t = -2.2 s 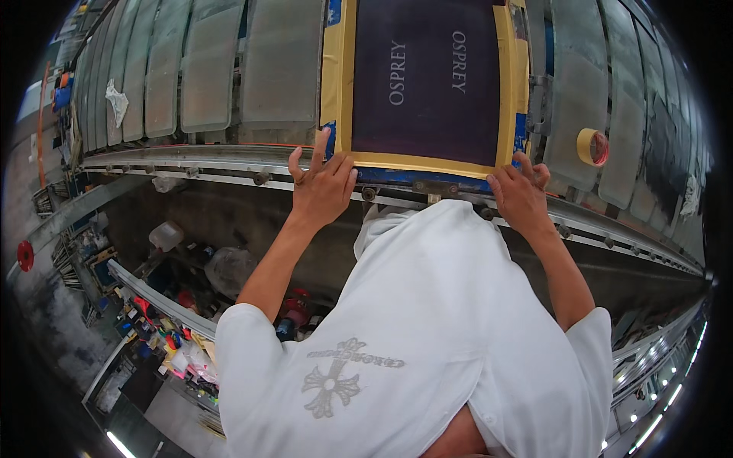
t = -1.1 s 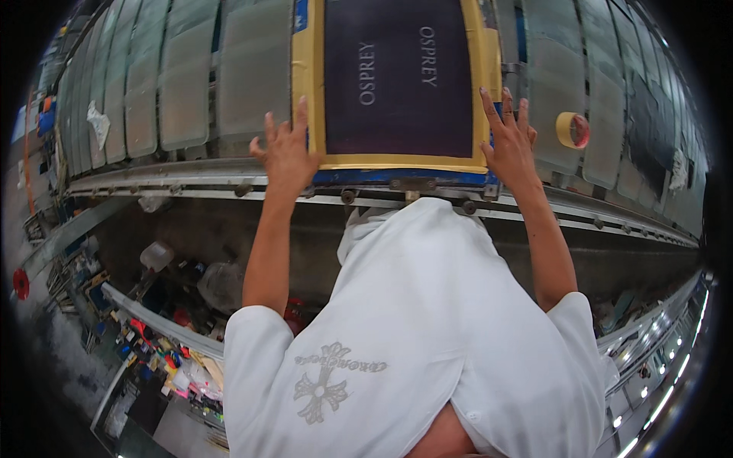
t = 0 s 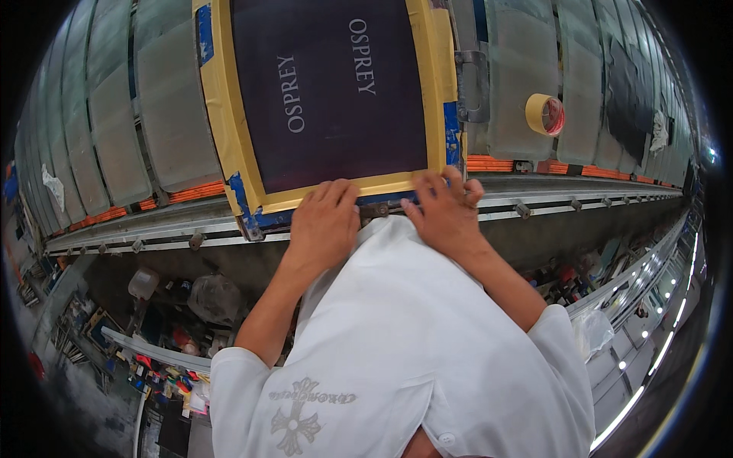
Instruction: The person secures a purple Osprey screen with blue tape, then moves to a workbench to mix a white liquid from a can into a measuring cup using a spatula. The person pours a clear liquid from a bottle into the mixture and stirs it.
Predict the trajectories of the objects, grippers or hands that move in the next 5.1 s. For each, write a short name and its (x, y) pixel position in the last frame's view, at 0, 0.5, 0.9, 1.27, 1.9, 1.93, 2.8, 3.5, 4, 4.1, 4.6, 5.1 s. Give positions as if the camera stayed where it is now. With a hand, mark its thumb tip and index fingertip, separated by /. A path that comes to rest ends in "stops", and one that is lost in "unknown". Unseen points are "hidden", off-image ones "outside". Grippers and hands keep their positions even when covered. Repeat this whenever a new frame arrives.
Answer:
left hand: (353, 208)/(355, 189) (396, 203)/(398, 188) (436, 187)/(435, 184) (444, 198)/(439, 185) (296, 214)/(295, 198) (292, 214)/(291, 199) (331, 193)/(325, 188) (219, 194)/(218, 199) (241, 211)/(232, 206) (246, 216)/(237, 211) (246, 226)/(246, 218) (242, 211)/(241, 208)
right hand: (412, 198)/(422, 184) (475, 181)/(464, 173) (469, 170)/(466, 158) (459, 165)/(459, 154) (451, 171)/(459, 149) (451, 172)/(459, 149) (406, 175)/(409, 170) (402, 187)/(399, 175) (296, 199)/(298, 191) (282, 205)/(286, 195) (339, 184)/(332, 174) (508, 173)/(515, 178)

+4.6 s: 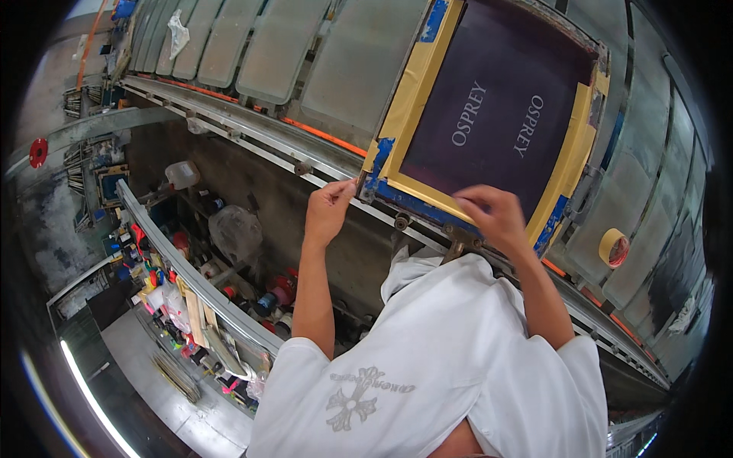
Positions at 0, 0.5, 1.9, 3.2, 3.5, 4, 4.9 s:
yellow tape roll: (614, 248) (614, 248) (513, 241) (590, 242) (588, 254) stops
small piece of yellow tape: hidden hidden hidden (349, 228) (362, 217) (384, 221) (387, 171)
left hand: (353, 187)/(354, 182) (357, 173)/(356, 171) (501, 284)/(503, 255) (327, 226)/(326, 216) (351, 216)/(349, 200) (378, 211)/(368, 180) (381, 163)/(373, 175)
right hand: (460, 205)/(458, 194) (564, 277)/(567, 284) (495, 277)/(499, 265) (583, 246)/(594, 247) (584, 254)/(597, 248) (398, 220)/(400, 217) (429, 155)/(430, 148)

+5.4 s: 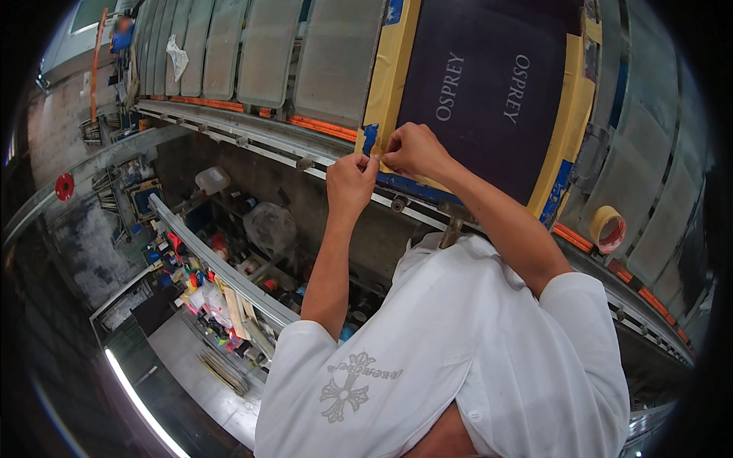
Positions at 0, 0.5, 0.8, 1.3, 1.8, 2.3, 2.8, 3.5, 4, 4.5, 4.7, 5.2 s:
left hand: (377, 156)/(368, 165) (374, 158)/(365, 168) (369, 163)/(363, 177) (350, 148)/(350, 158) (353, 146)/(353, 161) (353, 144)/(354, 154) (365, 147)/(364, 137) (361, 138)/(360, 140) (359, 137)/(359, 140) (360, 137)/(361, 140) (360, 136)/(360, 139) (387, 150)/(362, 135)
right hand: (391, 161)/(395, 159) (391, 158)/(392, 149) (390, 158)/(393, 149) (393, 156)/(398, 152) (392, 154)/(399, 149) (392, 155)/(390, 149) (396, 182)/(384, 173) (388, 158)/(395, 157) (392, 164)/(392, 158) (391, 178)/(392, 166) (391, 178)/(399, 169) (412, 189)/(411, 167)

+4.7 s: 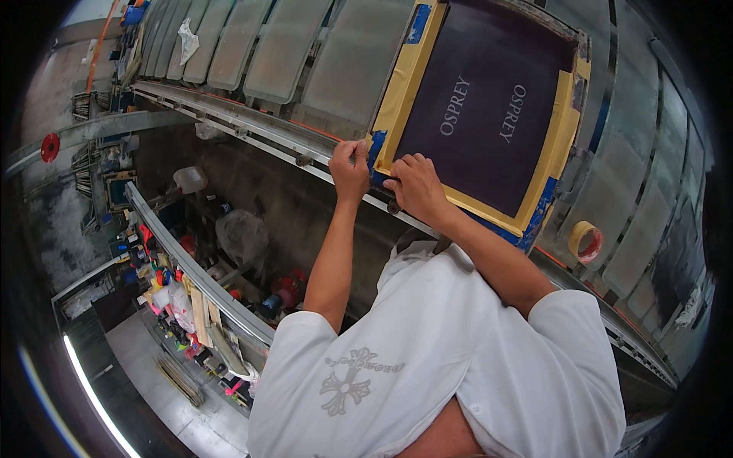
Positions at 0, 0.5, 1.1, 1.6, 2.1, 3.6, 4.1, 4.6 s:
purple Osprey printing screen: (484, 109) (484, 109) (484, 109) (484, 109) (484, 109) (261, 62) (117, 338) (127, 428)
left hand: (363, 142)/(361, 145) (387, 157)/(364, 140) (369, 153)/(361, 143) (381, 165)/(365, 162) (373, 163)/(361, 155) (166, 237)/(177, 219) (164, 397)/(166, 395) outside
right hand: (388, 184)/(397, 177) (408, 195)/(409, 174) (388, 196)/(382, 174) (395, 203)/(391, 178) (389, 208)/(385, 184) (349, 54)/(362, 55) (78, 263)/(79, 259) (85, 362)/(88, 361)

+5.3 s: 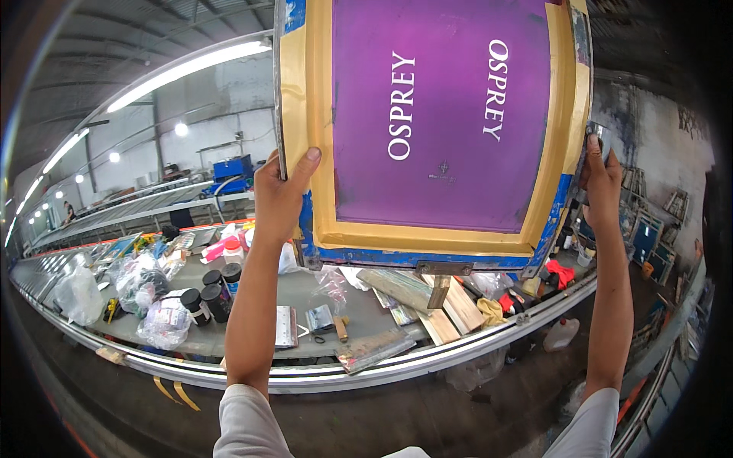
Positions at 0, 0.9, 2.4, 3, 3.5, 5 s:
purple Osprey printing screen: (447, 101) (611, 363) (641, 273) (614, 247) (601, 258) (596, 258)
left hand: (317, 154)/(318, 154) (541, 374)/(542, 374) (629, 269)/(631, 266) (601, 269)/(599, 279) (603, 286)/(602, 293) (582, 268)/(578, 272)
right hand: (591, 136)/(585, 151) (628, 396)/(638, 399) (653, 282)/(656, 281) (631, 243)/(629, 244) (602, 249)/(600, 251) (613, 250)/(612, 249)

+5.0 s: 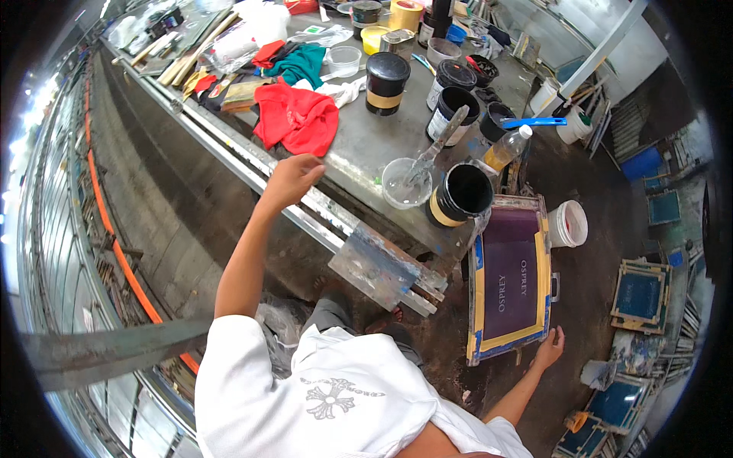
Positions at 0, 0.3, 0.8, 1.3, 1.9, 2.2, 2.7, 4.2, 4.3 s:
black can with white label: (448, 89) (448, 89) (448, 89) (448, 89) (452, 87) (451, 77) (443, 22) (332, 143) (332, 144)
black round can lid: (457, 73) (457, 73) (457, 73) (457, 73) (458, 71) (456, 65) (447, 2) (446, 199) (447, 212)
left hand: (323, 169)/(319, 167) (363, 142)/(364, 139) (423, 130)/(427, 122) (452, 120)/(437, 89) (455, 117)/(434, 83) (462, 103)/(445, 75) (465, 55)/(444, 19) (322, 185)/(349, 142) (322, 185)/(349, 142)
right hand: (554, 331)/(559, 328) (521, 360)/(526, 358) (437, 433)/(441, 436) (377, 447)/(380, 447) (358, 450)/(362, 453) (357, 441)/(360, 439) (392, 422)/(399, 424) (458, 273)/(476, 224) (460, 281)/(478, 235)

